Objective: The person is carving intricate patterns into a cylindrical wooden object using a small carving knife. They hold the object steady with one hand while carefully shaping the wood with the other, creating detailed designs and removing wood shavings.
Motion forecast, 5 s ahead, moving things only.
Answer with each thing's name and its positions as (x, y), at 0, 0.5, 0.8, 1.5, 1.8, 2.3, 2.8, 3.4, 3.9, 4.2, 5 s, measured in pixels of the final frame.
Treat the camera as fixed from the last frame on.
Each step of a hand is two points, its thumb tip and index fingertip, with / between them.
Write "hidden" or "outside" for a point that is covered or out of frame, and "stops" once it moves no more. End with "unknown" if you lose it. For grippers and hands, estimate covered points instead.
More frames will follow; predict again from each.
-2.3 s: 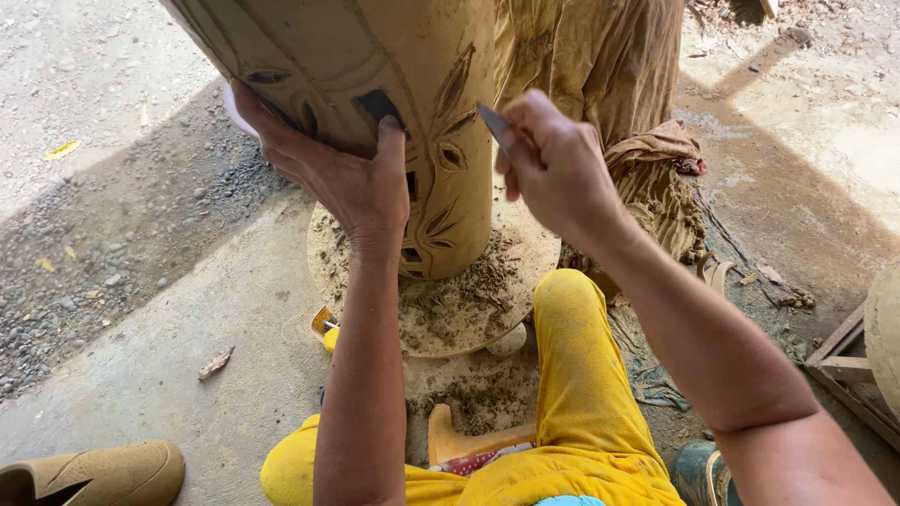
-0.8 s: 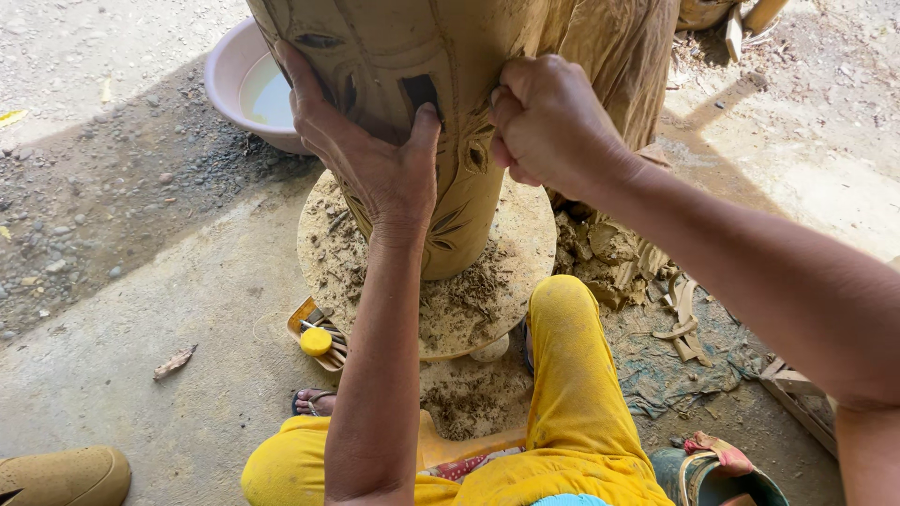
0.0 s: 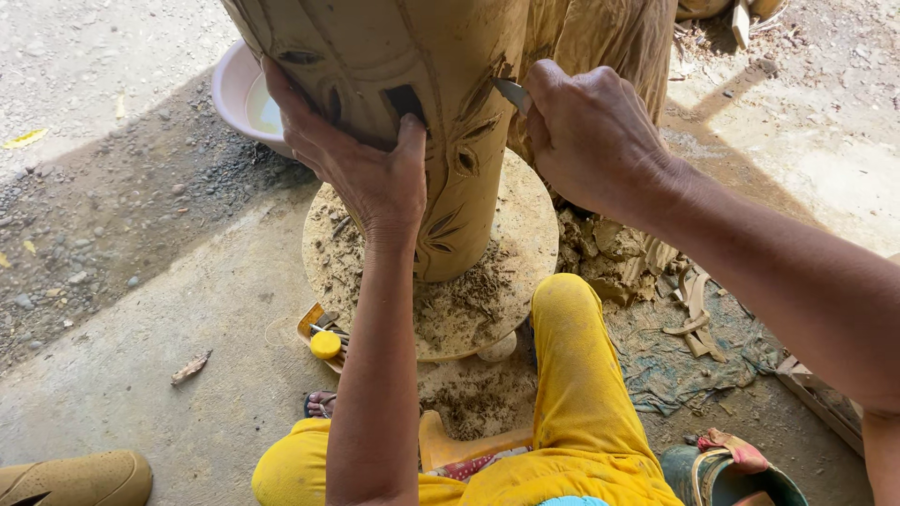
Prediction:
small carving knife: (515, 94) (498, 108) (479, 111) (501, 100) (487, 110) (535, 71) (488, 151) (496, 140) (478, 127) (470, 136) (479, 133)
left hand: (409, 124)/(274, 78) (411, 124)/(274, 80) (404, 129)/(269, 83) (406, 123)/(267, 83) (413, 123)/(279, 87) (401, 126)/(261, 75) (390, 131)/(245, 81) (429, 124)/(275, 75) (459, 149)/(307, 94) (466, 160)/(305, 100) (461, 166)/(298, 110)
right hand: (532, 102)/(542, 107) (512, 108)/(515, 141) (484, 115)/(473, 142) (516, 96)/(507, 126) (496, 106)/(500, 130) (550, 84)/(539, 94) (502, 173)/(490, 167) (509, 147)/(511, 168) (494, 120)/(511, 125) (477, 127)/(507, 127) (495, 142)/(490, 117)

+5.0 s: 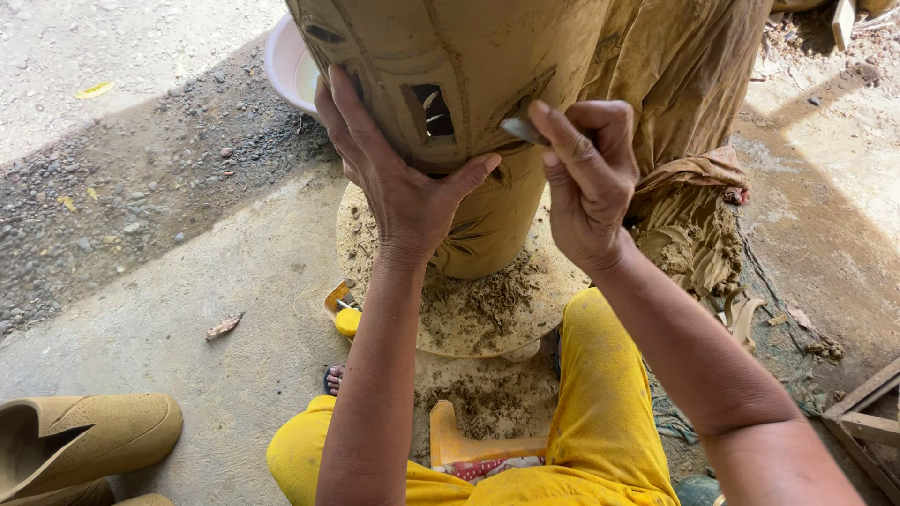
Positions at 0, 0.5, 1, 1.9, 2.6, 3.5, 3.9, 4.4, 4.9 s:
small carving knife: (523, 129) (513, 142) (503, 158) (552, 141) (568, 109) (576, 103) (565, 98) (556, 126) (523, 131)
left hand: (500, 161)/(333, 89) (502, 169)/(330, 100) (495, 171)/(330, 101) (430, 126)/(303, 78) (437, 97)/(306, 30) (446, 101)/(312, 29) (451, 110)/(318, 37) (450, 112)/(317, 41) (443, 105)/(312, 38)
right hand: (539, 140)/(537, 113) (517, 149)/(508, 135) (505, 157)/(488, 150) (568, 151)/(555, 165) (579, 103)/(582, 131) (600, 105)/(618, 139) (596, 104)/(601, 137) (571, 134)/(562, 175) (523, 110)/(525, 150)

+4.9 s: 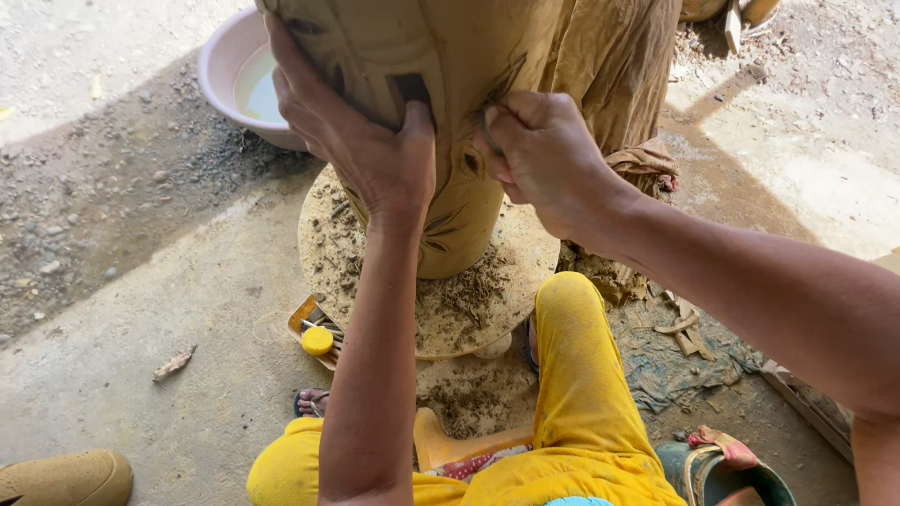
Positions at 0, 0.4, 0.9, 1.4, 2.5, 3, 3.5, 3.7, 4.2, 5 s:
small carving knife: (487, 129) (506, 121) (517, 106) (525, 101) (534, 98) (502, 119) (527, 106) (530, 95) (507, 99) (502, 121)
tall carved cylindrical vase: (426, 112) (420, 117) (419, 118) (424, 117) (433, 123) (431, 126) stops
left hand: (406, 109)/(272, 42) (401, 105)/(264, 41) (393, 111)/(261, 39) (399, 114)/(263, 35) (424, 106)/(289, 42) (422, 102)/(290, 54) (414, 101)/(273, 38) (417, 97)/(281, 46) (430, 90)/(309, 49) (417, 107)/(280, 54)
right hand: (484, 109)/(490, 147) (529, 130)/(539, 167) (538, 112)/(556, 135) (553, 102)/(565, 130) (567, 115)/(573, 135) (505, 117)/(503, 153) (547, 109)/(539, 150) (538, 91)/(532, 117) (508, 101)/(528, 132) (519, 130)/(520, 165)

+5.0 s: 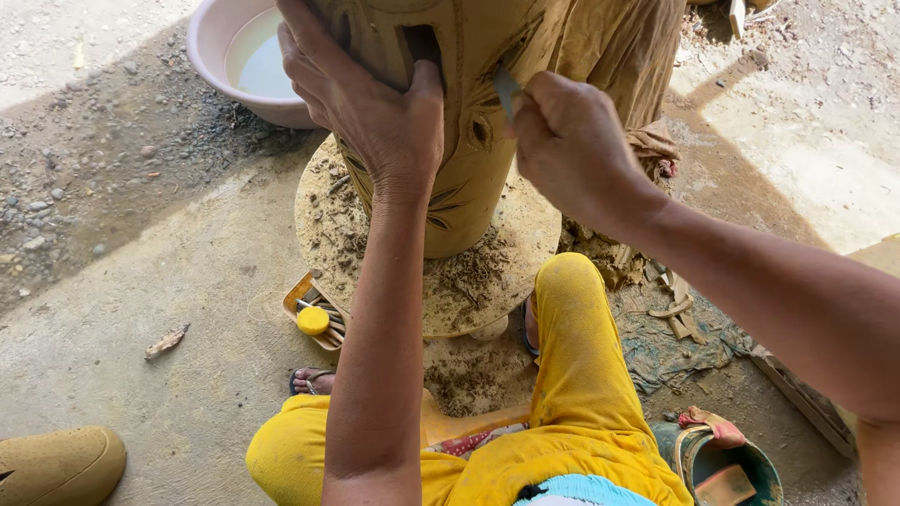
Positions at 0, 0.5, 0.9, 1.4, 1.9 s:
small carving knife: (508, 93) (525, 85) (537, 81) (533, 48) (517, 68)
left hand: (419, 77)/(276, 11) (417, 78)/(273, 13) (403, 80)/(261, 1) (428, 60)/outside (419, 67)/outside
right hand: (525, 103)/(525, 139) (541, 90)/(530, 125) (552, 82)/(565, 63) (569, 30)/(602, 22) (561, 71)/(588, 72)

